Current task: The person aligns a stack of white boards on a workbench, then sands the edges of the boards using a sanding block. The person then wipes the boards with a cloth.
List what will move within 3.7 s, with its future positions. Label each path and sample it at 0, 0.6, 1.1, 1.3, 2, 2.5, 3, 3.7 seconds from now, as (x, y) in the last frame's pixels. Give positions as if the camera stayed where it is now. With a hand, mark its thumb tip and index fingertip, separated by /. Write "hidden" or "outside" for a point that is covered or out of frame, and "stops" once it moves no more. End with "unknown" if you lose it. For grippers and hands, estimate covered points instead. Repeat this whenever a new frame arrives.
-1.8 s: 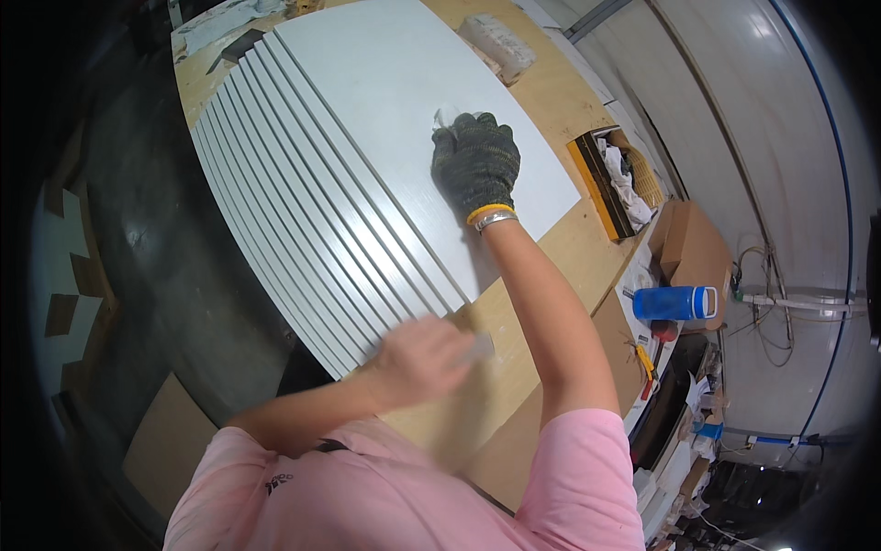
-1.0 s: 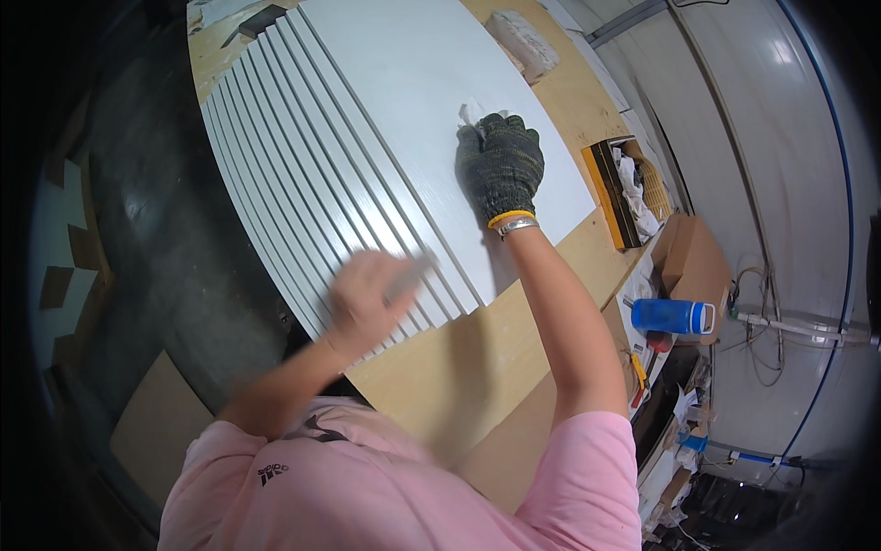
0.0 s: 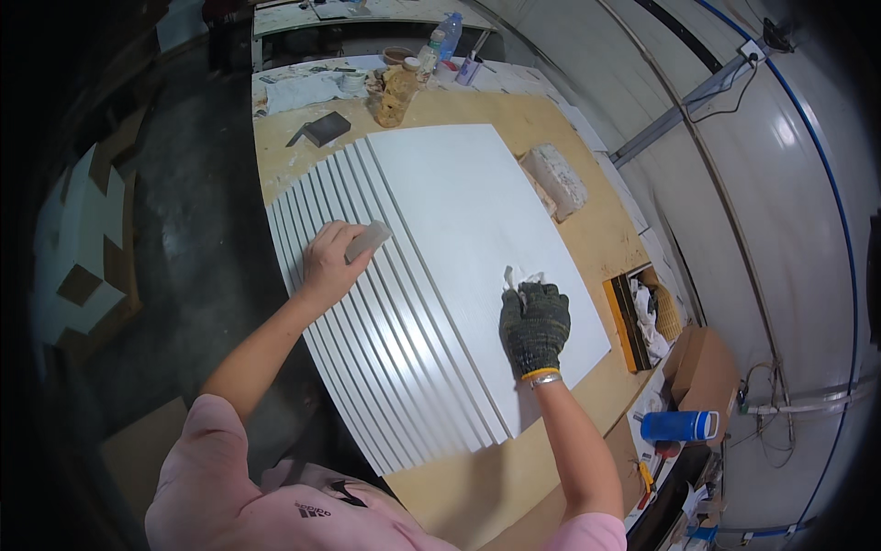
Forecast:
small gray sanding block: (366, 241) (344, 149) (344, 274) (310, 168) (451, 471) (444, 466) (385, 379) (361, 313)
left hand: (365, 246)/(362, 227) (341, 153)/(336, 141) (344, 280)/(342, 260) (309, 177)/(303, 165) (441, 479)/(448, 466) (435, 471)/(446, 457) (386, 389)/(383, 372) (357, 324)/(354, 305)

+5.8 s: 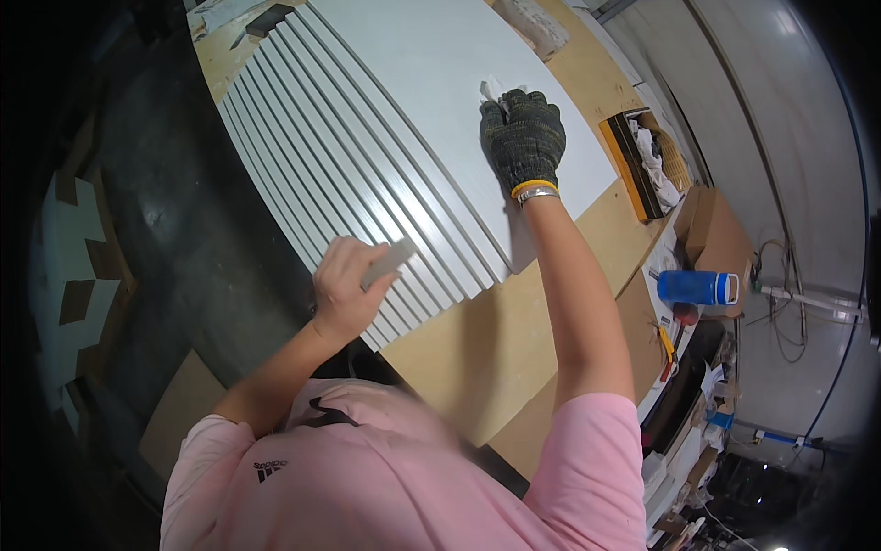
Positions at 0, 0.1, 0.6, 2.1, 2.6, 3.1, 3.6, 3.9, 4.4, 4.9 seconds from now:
small gray sanding block: (390, 262) (426, 339) (403, 311) hidden hidden hidden (355, 261) (380, 295) (405, 328) (351, 269)
left hand: (416, 328)/(418, 305) (418, 347)/(421, 328) (399, 319)/(398, 301) unknown
right hand: (493, 110)/(509, 110) (492, 110)/(509, 111) (492, 113)/(509, 113) (486, 146)/(499, 147) (476, 125)/(499, 121) unknown

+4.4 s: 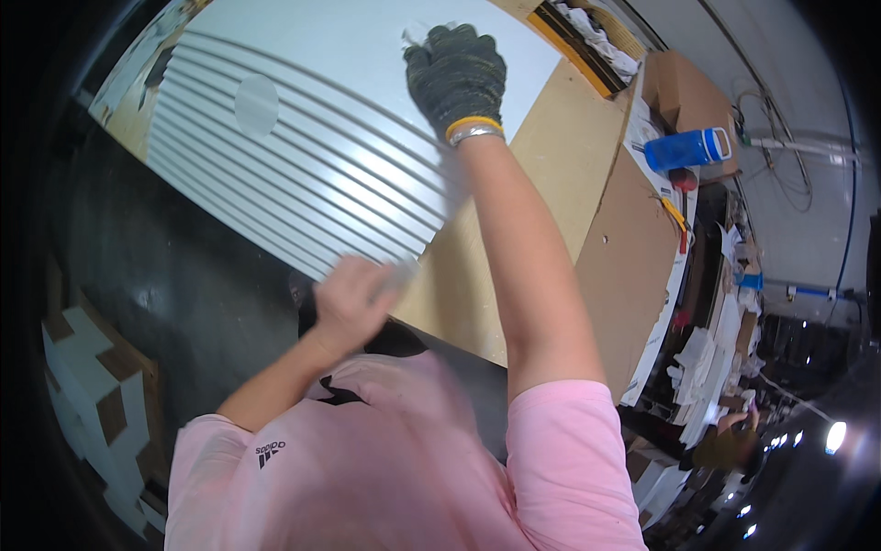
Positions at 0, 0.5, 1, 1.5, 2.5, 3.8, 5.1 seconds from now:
small gray sanding block: (395, 278) (319, 244) (363, 154) (462, 214) (474, 183) (432, 287) (251, 212)
left hand: (385, 287)/(384, 268) (337, 259)/(328, 245) (378, 175)/(366, 153) (442, 212)/(437, 195) (468, 212)/(474, 186) (416, 290)/(418, 266) (270, 225)/(259, 214)

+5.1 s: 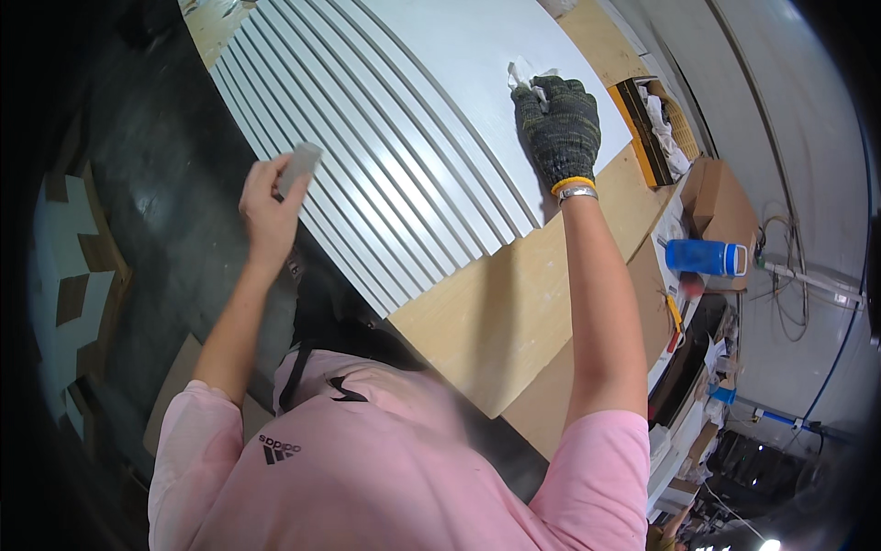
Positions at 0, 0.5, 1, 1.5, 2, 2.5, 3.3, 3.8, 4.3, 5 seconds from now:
small gray sanding block: (299, 168) (281, 172) (311, 190) (210, 56) (230, 45) (243, 27) (230, 40) (237, 32) (237, 39) (209, 91)
left hand: (312, 190)/(306, 174) (285, 184)/(277, 168) (310, 201)/(300, 180) (217, 64)/(209, 55) (232, 56)/(227, 44) (242, 36)/(239, 23) (231, 46)/(228, 35) (232, 37)/(238, 25) (229, 46)/(233, 33) (203, 98)/(203, 83)
right hand: (525, 94)/(541, 88) (530, 97)/(545, 91) (538, 104)/(546, 96) (541, 114)/(551, 104) (544, 123)/(556, 112) stops

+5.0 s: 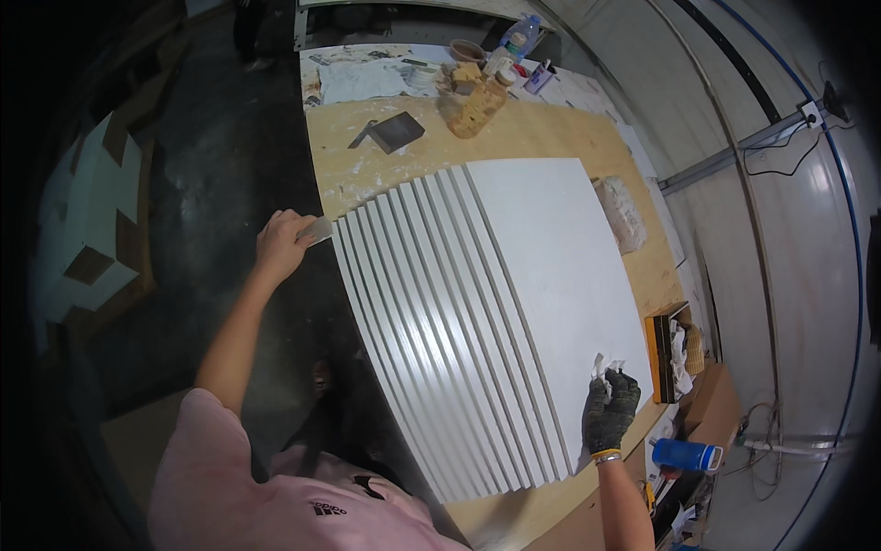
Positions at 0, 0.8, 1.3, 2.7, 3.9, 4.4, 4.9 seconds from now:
small gray sanding block: (317, 230) (322, 263) (374, 327) (425, 441) (419, 415) (339, 220) (347, 172)
left hand: (310, 235)/(313, 217) (321, 279)/(319, 258) (366, 325)/(368, 314) (419, 465)/(426, 451) (410, 422)/(417, 407) (339, 230)/(340, 208) (341, 189)/(353, 167)
right hand: (600, 385)/(608, 375) (600, 383)/(608, 374) (598, 377)/(608, 369) (598, 363)/(609, 355) (596, 362)/(608, 356) (601, 375)/(610, 369) (610, 382)/(618, 383)

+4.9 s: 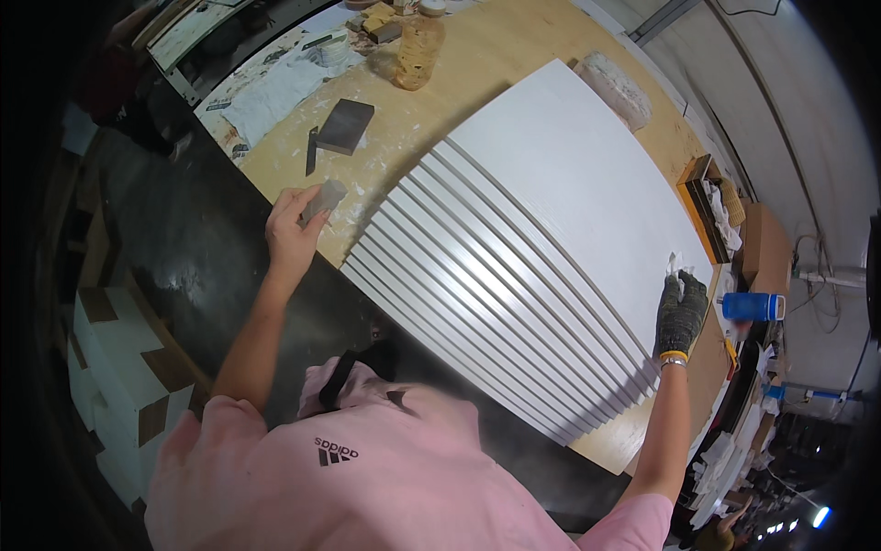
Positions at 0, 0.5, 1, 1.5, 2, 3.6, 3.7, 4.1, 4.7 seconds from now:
small gray sanding block: (324, 202) (359, 216) (375, 200) (396, 171) (418, 132) (328, 273) stops
left hand: (329, 222)/(327, 194) (347, 223)/(355, 195) (359, 203)/(370, 174) (387, 182)/(398, 153) (409, 144)/(421, 116) (323, 285)/(324, 260) stops

